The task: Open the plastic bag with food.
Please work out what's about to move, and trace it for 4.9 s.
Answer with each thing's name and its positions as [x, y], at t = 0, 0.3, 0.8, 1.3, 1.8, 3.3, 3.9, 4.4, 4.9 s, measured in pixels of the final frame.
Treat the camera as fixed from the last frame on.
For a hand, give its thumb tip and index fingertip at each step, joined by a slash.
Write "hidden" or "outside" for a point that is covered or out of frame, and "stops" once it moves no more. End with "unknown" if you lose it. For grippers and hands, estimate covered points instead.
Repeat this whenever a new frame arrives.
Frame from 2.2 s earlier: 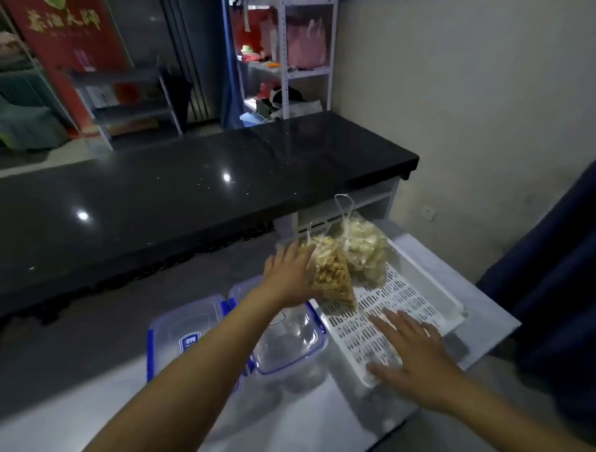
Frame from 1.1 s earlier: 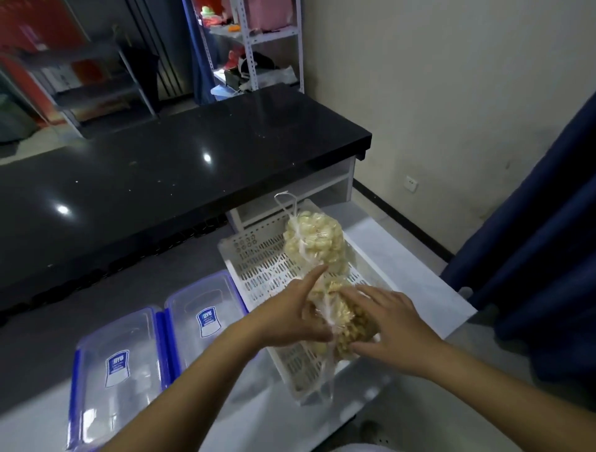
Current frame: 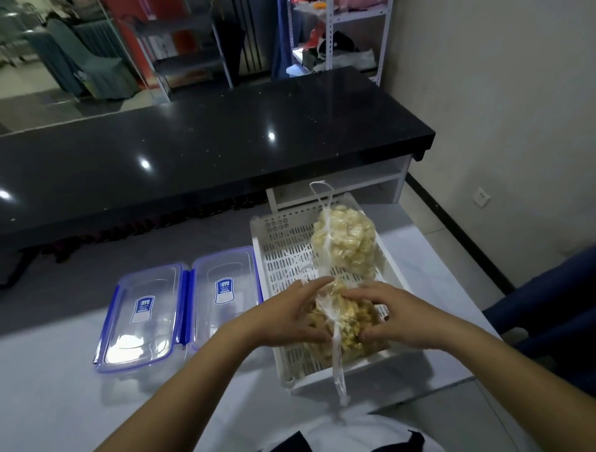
plastic bag of yellow food sticks: [343, 322] [337, 325] [339, 328] [336, 320] [325, 322] [297, 328] [316, 322] [347, 313] [336, 315]
left hand: [330, 336]/[335, 275] [324, 326]/[328, 305] [328, 319]/[323, 318] [300, 311]/[297, 307] [315, 333]/[323, 320] [207, 215]/[266, 200] [207, 250]/[263, 219] [205, 237]/[249, 228] [320, 236]/[320, 217]
right hand: [359, 333]/[337, 291] [344, 330]/[333, 313] [339, 313]/[337, 314] [364, 312]/[366, 310] [327, 345]/[332, 342] [509, 204]/[427, 197] [483, 168]/[399, 187] [446, 190]/[410, 208] [346, 238]/[332, 213]

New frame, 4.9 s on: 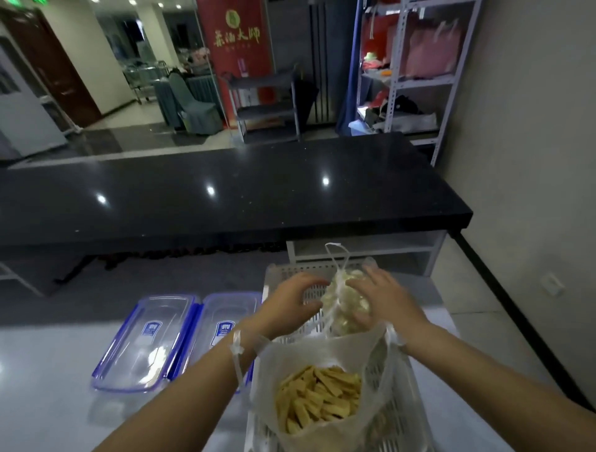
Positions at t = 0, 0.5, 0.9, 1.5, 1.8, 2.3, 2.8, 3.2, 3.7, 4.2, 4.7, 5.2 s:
plastic bag of pale food chunks: [346, 300] [348, 301] [341, 305] [311, 329] [311, 328] [324, 313] [320, 319] [326, 314] [319, 318] [326, 306] [321, 314] [331, 306]
left hand: [324, 300]/[329, 280] [335, 291]/[328, 292] [318, 301]/[314, 300] [311, 312]/[311, 295] [310, 313]/[309, 305] [298, 288]/[306, 283] [320, 312]/[314, 310] [307, 292]/[304, 292] [322, 299]/[327, 291] [304, 266]/[308, 261] [271, 259]/[281, 267] [259, 249]/[286, 228]
right hand: [352, 309]/[343, 278] [355, 311]/[338, 283] [352, 306]/[337, 291] [315, 314]/[306, 304] [308, 315]/[304, 311] [329, 288]/[333, 290] [321, 319]/[327, 317] [338, 292]/[345, 294] [320, 299]/[320, 296] [343, 273]/[343, 284] [350, 284]/[359, 289] [383, 218]/[369, 230]

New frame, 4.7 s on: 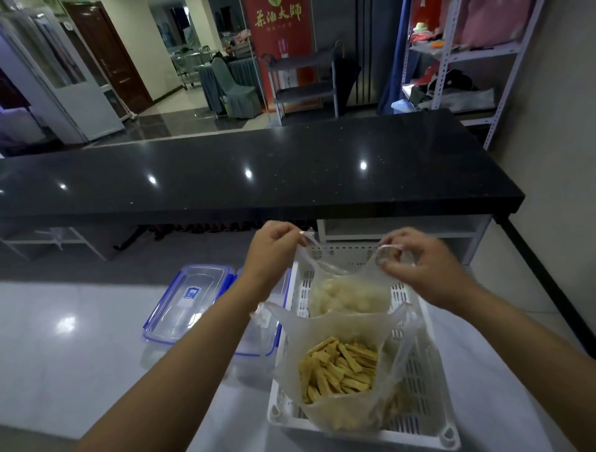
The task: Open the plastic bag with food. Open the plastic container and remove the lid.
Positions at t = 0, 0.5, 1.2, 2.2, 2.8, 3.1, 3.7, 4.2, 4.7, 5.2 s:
plastic bag of pale food chunks: [348, 293] [358, 285] [354, 279] [363, 274] stops
clear container with blue latches: [186, 311] [186, 311] [186, 311] [186, 311] [186, 311] [186, 311] [143, 311] [140, 312] [140, 314] [145, 318]
clear lid with blue rim: [189, 298] [189, 298] [189, 298] [189, 298] [189, 298] [189, 298] [143, 301] [140, 303] stops
clear container with blue latches: [261, 324] [261, 324] [261, 324] [261, 324] [261, 324] [261, 324] [245, 329] [255, 325] stops
clear lid with blue rim: [261, 312] [261, 312] [261, 312] [261, 312] [261, 312] [261, 312] [247, 319] [258, 316] stops
left hand: [300, 234]/[310, 242] [289, 221]/[316, 203] [297, 210]/[314, 202] [289, 225]/[287, 191] [194, 324]/[182, 295] [210, 317]/[198, 287] [139, 336]/[156, 285] [144, 334]/[160, 281] [145, 337]/[158, 279] [151, 348]/[156, 286]
right hand: [378, 263]/[388, 268] [418, 197]/[401, 209] [457, 173]/[413, 186] [373, 199]/[352, 173] [193, 347]/[204, 314] [207, 334]/[223, 302] [187, 349]/[196, 317] [186, 345]/[200, 314] [183, 344]/[207, 315] [195, 344]/[204, 313]

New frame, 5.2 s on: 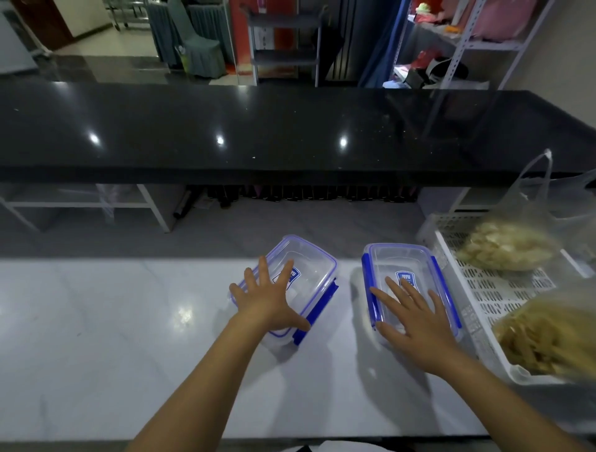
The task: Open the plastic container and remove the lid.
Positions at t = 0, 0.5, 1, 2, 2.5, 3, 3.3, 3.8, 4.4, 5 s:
clear lid with blue rim: [287, 281] [253, 267] [90, 312] [72, 319] stops
clear container with blue latches: [410, 294] [410, 294] [410, 294] [401, 298] [384, 367] [388, 365] [386, 356] stops
clear lid with blue rim: [408, 285] [408, 285] [408, 285] [404, 291] [385, 357] [393, 357] [390, 349] [394, 348] [112, 318] [74, 313]
left hand: [311, 327]/[288, 259] [281, 303]/[246, 241] [125, 330]/[79, 290] [393, 315]/[380, 276] [358, 382]/[348, 342] [351, 393]/[348, 358] [331, 403]/[313, 354] [310, 439]/[296, 379] [4, 380]/[4, 349] [8, 399]/outside
right hand: [378, 318]/[374, 285] [319, 310]/[314, 275] [253, 338]/[256, 318] [405, 331]/[413, 300] [442, 388]/[437, 370] [435, 380]/[445, 337] [361, 394]/[389, 329] [352, 390]/[383, 319] [12, 379]/[90, 295] outside/[54, 297]

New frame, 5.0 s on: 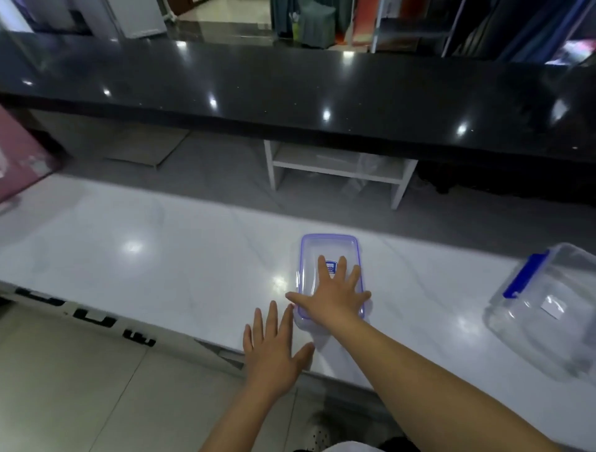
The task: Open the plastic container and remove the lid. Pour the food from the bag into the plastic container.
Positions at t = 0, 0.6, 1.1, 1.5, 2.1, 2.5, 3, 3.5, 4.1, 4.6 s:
clear container with blue latches: [551, 306] [551, 306] [560, 306] [556, 303] [579, 315] [582, 301] stops
left hand: [311, 338]/[284, 300] [487, 351]/[479, 290] outside/[582, 278] outside/[556, 282] outside outside/[591, 287] outside/[588, 282] outside outside outside
right hand: [286, 291]/[323, 255] [583, 434]/outside outside outside outside outside outside outside outside outside

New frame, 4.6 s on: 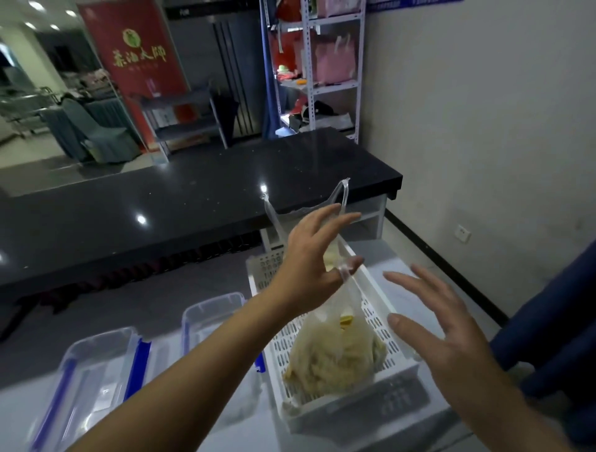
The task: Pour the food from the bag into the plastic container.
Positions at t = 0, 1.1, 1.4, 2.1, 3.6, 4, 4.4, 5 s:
plastic bag of yellow food sticks: [335, 347] [282, 305] [292, 306] [306, 316] [301, 322] [297, 318] [289, 309] [290, 312]
left hand: [358, 257]/[359, 220] [213, 151]/[236, 133] [161, 190]/[181, 184] [166, 299]/[172, 283] [161, 324]/[166, 317] [169, 328]/[179, 319] [170, 327]/[174, 309] [179, 329]/[173, 302]
right hand: [389, 316]/[384, 276] [300, 294]/[267, 295] [307, 309]/[286, 289] [286, 304]/[291, 288] [280, 307]/[292, 293] [279, 302]/[292, 287] [258, 302]/[270, 271] [272, 293]/[287, 278]

